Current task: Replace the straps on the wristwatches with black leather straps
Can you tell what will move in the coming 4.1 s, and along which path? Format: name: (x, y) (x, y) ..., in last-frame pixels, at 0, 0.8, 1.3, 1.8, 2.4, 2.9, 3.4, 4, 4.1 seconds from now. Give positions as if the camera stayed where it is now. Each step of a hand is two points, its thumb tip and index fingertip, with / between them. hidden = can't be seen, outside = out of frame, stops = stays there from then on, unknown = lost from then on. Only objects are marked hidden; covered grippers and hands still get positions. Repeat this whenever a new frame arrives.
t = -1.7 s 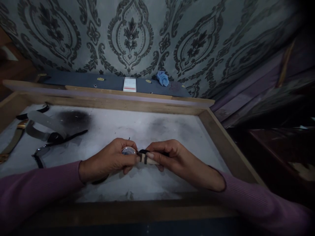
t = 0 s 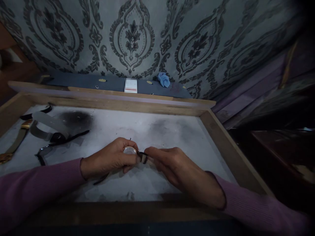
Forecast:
black blade tool: (143, 154) (144, 152) (145, 151) (148, 150) (151, 145) stops
left hand: (141, 163)/(138, 161) (140, 159)/(139, 157) (141, 158)/(138, 157) (145, 153)/(139, 154) (142, 153)/(140, 155) (141, 151)/(140, 152) (138, 146)/(140, 151) (139, 155)/(140, 154) (139, 154)/(140, 154)
right hand: (151, 159)/(147, 166) (156, 162)/(147, 162) (153, 158)/(150, 164) (150, 148)/(149, 157) (145, 148)/(149, 149) (143, 149)/(141, 147) (143, 149)/(142, 151) (142, 150)/(139, 152) (142, 150)/(139, 152)

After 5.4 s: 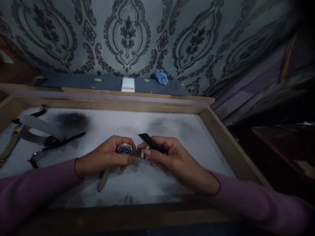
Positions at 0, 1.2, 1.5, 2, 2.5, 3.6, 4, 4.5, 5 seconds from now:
left hand: (135, 162)/(134, 160) (131, 165)/(134, 162) (131, 165)/(134, 162) (130, 166)/(134, 161) stops

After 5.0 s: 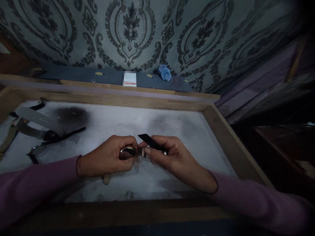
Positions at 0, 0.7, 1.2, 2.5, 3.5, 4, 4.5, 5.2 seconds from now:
left hand: (130, 164)/(135, 160) (132, 163)/(133, 160) (131, 165)/(133, 161) (129, 164)/(137, 160) (142, 154)/(141, 158) (142, 155)/(137, 160) (142, 158)/(137, 162) (141, 158)/(136, 160)
right hand: (144, 150)/(137, 150) (144, 148)/(138, 147) (145, 150)/(137, 149) (143, 152)/(135, 152) (142, 153)/(141, 157) (140, 158)/(140, 155) (141, 160)/(140, 159) (141, 156)/(146, 158)

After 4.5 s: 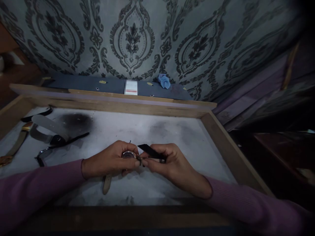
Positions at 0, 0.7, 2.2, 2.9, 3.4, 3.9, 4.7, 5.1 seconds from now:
left hand: (142, 163)/(137, 166) (141, 163)/(136, 164) (143, 166)/(137, 166) (141, 171)/(139, 167) (140, 171)/(137, 166) (140, 171)/(139, 165) stops

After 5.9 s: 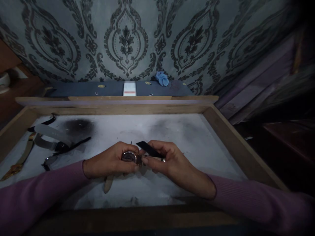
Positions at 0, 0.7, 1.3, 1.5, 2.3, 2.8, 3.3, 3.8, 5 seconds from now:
black blade tool: (150, 149) (150, 150) (150, 150) (150, 149) (148, 148) (147, 152) (146, 153) (145, 154) (144, 155)
left hand: (141, 170)/(140, 167) (142, 168)/(137, 168) (142, 167)/(137, 166) (142, 165)/(138, 164) (140, 162)/(137, 164) (142, 162)/(137, 165) (141, 161)/(137, 164) (142, 162)/(137, 164) (142, 164)/(137, 165)
right hand: (141, 160)/(144, 160) (139, 166)/(147, 161) (139, 164)/(147, 162) (139, 162)/(146, 161) (151, 149)/(158, 164) (152, 152)/(159, 168) (151, 154)/(158, 169) (150, 155)/(158, 170) (156, 158)/(158, 171)

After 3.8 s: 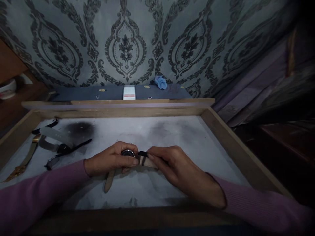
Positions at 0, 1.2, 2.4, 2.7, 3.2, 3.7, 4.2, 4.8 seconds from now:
right hand: (148, 155)/(156, 170) (154, 158)/(156, 172) (160, 161)/(152, 168) (161, 162)/(154, 169) (160, 167)/(147, 164) (159, 167)/(145, 161) (163, 165)/(152, 167) (164, 165)/(153, 168)

